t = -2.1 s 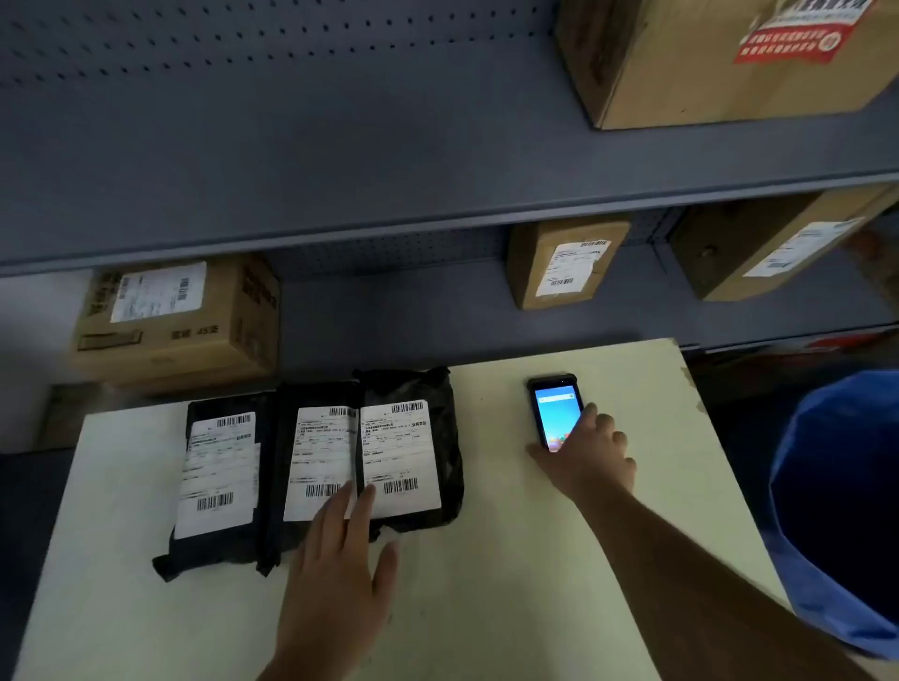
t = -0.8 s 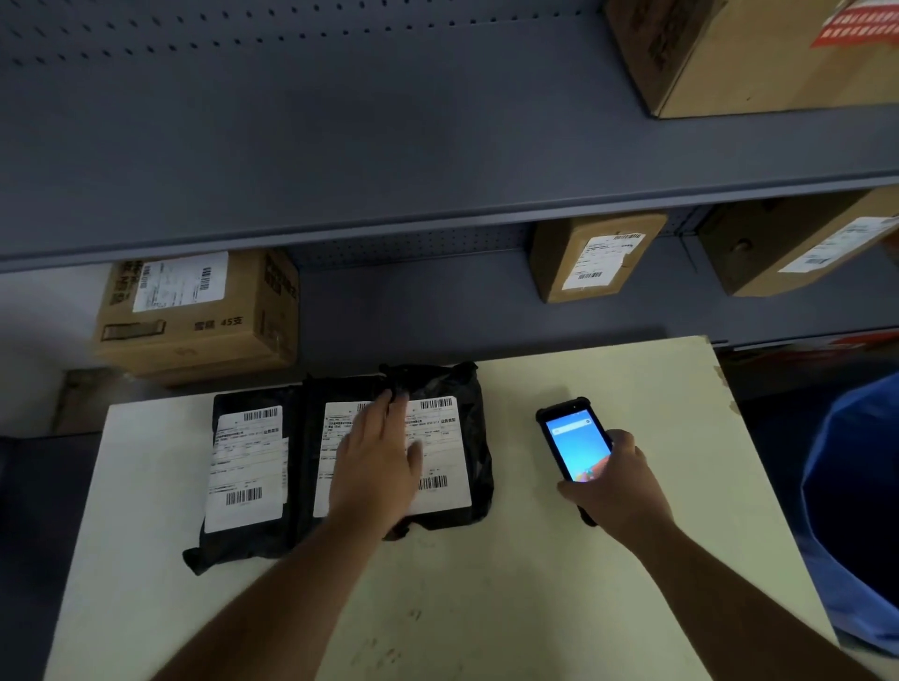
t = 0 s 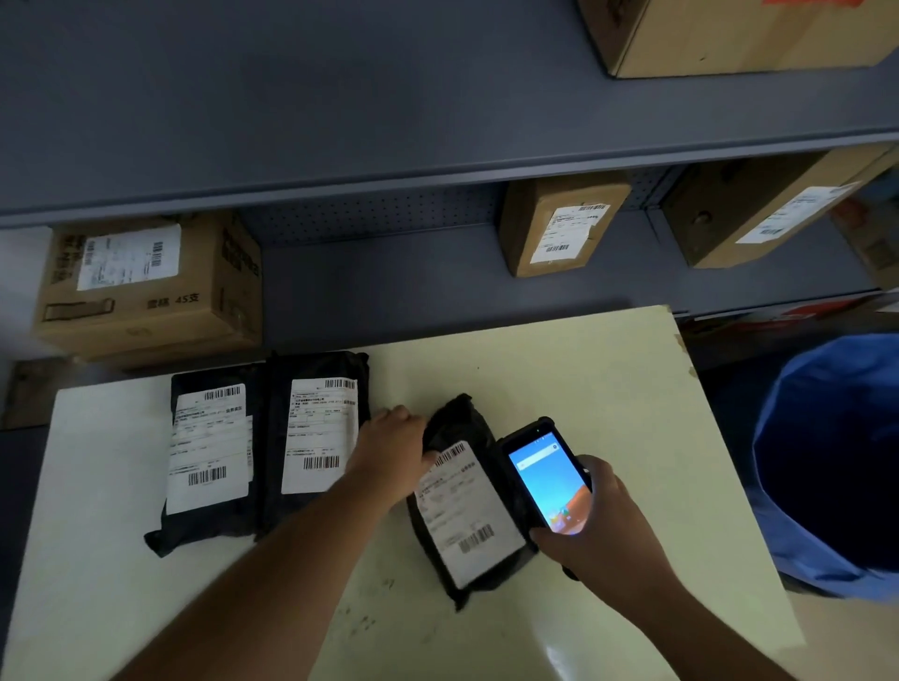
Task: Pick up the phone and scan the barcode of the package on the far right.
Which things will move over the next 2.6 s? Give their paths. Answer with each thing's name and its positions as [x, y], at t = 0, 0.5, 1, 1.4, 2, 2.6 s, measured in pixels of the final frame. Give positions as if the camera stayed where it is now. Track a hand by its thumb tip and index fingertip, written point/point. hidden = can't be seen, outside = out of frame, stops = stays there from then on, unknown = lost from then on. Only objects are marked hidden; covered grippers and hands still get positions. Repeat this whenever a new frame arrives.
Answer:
black handheld phone scanner: [552, 486] [554, 517] [532, 529] [531, 544] [547, 606] [538, 634]
wide black package with white label: [469, 503] [487, 540] [487, 551] [447, 514] [369, 440] [367, 420]
left hand: [437, 447]/[421, 425] [454, 510]/[407, 480] [462, 494]/[451, 501] [423, 459]/[418, 456] [312, 402]/[306, 411] [307, 393]/[301, 394]
right hand: [535, 537]/[563, 471] [538, 565]/[563, 503] [513, 578]/[536, 515] [528, 615]/[537, 510] outside/[570, 561] outside/[583, 617]

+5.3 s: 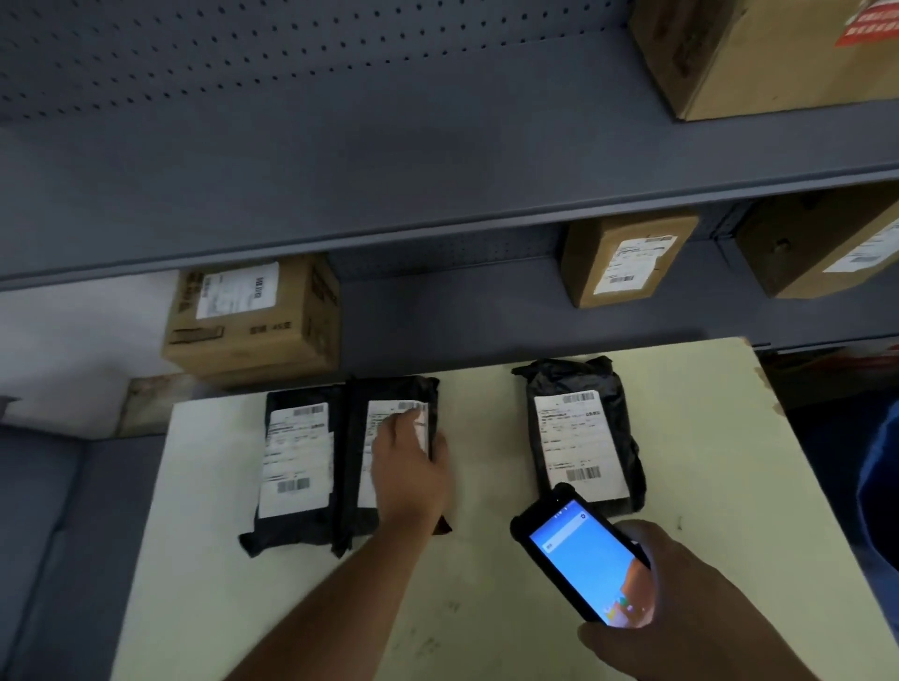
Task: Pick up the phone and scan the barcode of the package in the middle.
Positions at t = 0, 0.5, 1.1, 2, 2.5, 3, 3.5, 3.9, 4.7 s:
black handheld phone scanner: hidden hidden [560, 584] [561, 600] [515, 599] [501, 616] [511, 630] [545, 608] [607, 537]
black package with white label: hidden hidden [449, 477] [423, 461] [391, 428] [385, 434] [386, 448] [419, 468] [474, 457]

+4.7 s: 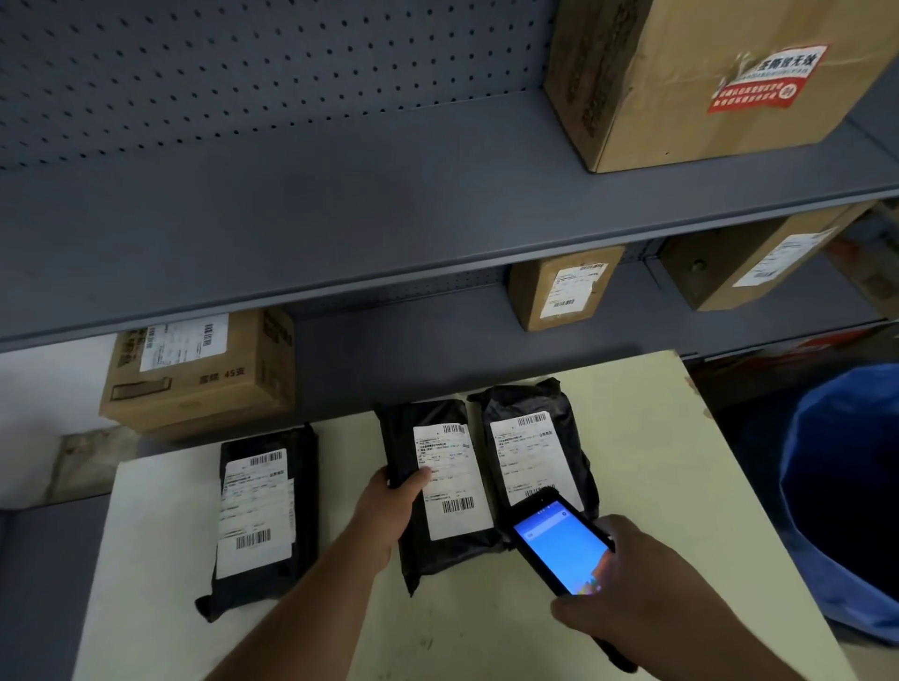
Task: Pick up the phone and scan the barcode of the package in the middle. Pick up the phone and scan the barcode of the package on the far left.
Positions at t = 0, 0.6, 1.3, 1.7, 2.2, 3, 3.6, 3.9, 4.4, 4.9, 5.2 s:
black handheld phone scanner: [566, 553] [574, 550] [443, 569] [377, 587] [365, 596] [389, 594] [420, 603] [425, 604] [343, 647] outside outside
black package with overlapping white labels: [261, 518] [261, 518] [261, 518] [261, 518] [264, 516] [287, 513] [313, 501] [306, 508] [250, 512] [206, 521] [208, 527]
left hand: [430, 468]/[415, 469] [426, 468]/[420, 474] [274, 496]/[272, 485] [215, 527]/[198, 529] [281, 497]/[244, 510] [272, 499]/[274, 500] [302, 489]/[305, 490] [297, 495]/[299, 495] [238, 514]/[239, 484] [199, 529]/[194, 489] [200, 536]/[197, 494]
right hand: [556, 601]/[577, 519] [566, 599]/[584, 526] [431, 629]/[461, 557] [364, 650]/[396, 573] [342, 658]/[382, 567] [369, 648]/[404, 563] [404, 655]/[433, 560] [407, 664]/[440, 562] outside/[378, 660] outside/[321, 663] outside/[317, 680]

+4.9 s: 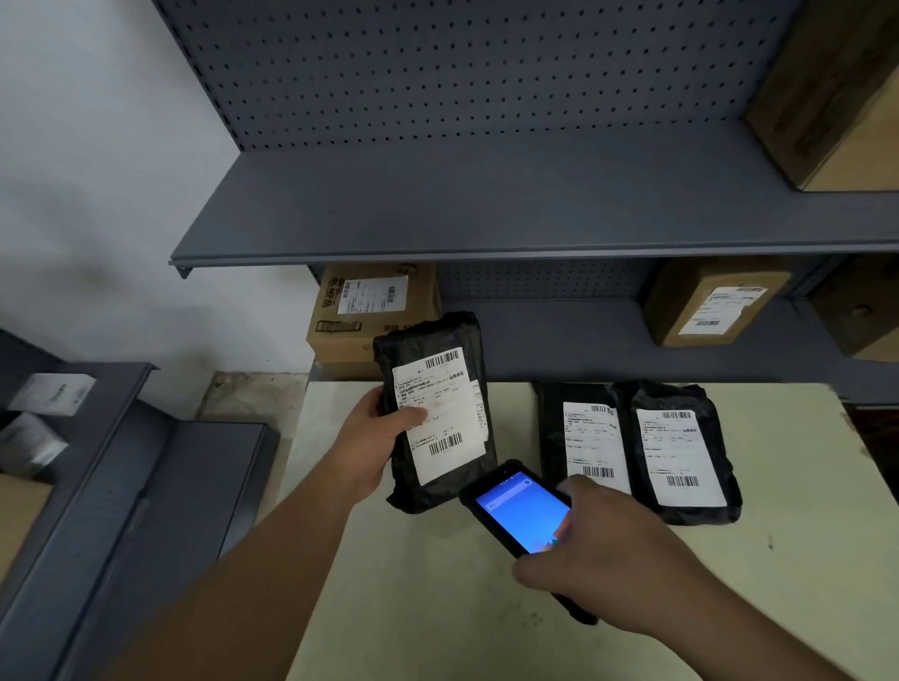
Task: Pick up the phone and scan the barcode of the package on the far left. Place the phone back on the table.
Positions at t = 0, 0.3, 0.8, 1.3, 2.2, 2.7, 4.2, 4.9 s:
black handheld phone scanner: [525, 517] [521, 521] [516, 528] [524, 524] [587, 516] [596, 511] [706, 498] [802, 483]
black package with overlapping white labels: [437, 411] [437, 416] [433, 417] [436, 423] [483, 451] [489, 447] [473, 449] [473, 449]
left hand: [425, 418]/[417, 392] [425, 424]/[417, 397] [422, 425]/[413, 398] [424, 428]/[420, 403] [475, 434]/[473, 429] [481, 428]/[480, 427] [578, 458]/[564, 423] [670, 523]/[658, 489]
right hand: [525, 563]/[551, 518] [518, 566]/[549, 528] [512, 575]/[541, 540] [523, 572]/[549, 533] [586, 559]/[604, 525] [594, 546]/[609, 512] [699, 538]/[728, 521] [777, 509]/[829, 487]

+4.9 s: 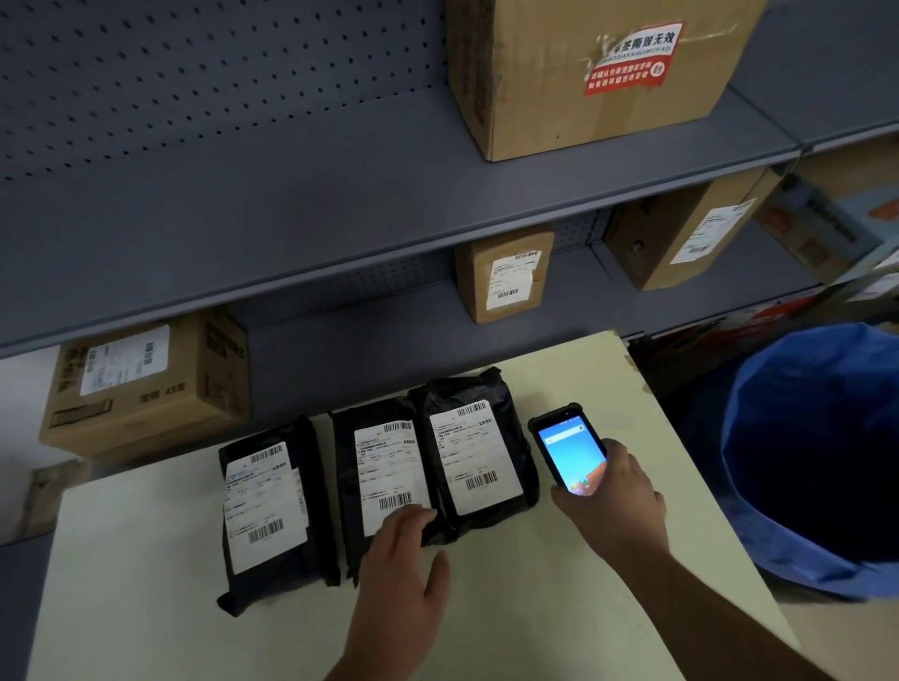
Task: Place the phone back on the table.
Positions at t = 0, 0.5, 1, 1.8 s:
black handheld phone scanner: [573, 455] [587, 436] [580, 427] [581, 424]
left hand: [440, 554]/[434, 514] [490, 542]/[477, 500] [499, 489]/[470, 445] [488, 520]/[469, 475]
right hand: [554, 491]/[597, 451] [569, 469]/[614, 433] [565, 458]/[607, 424] [563, 452]/[609, 423]

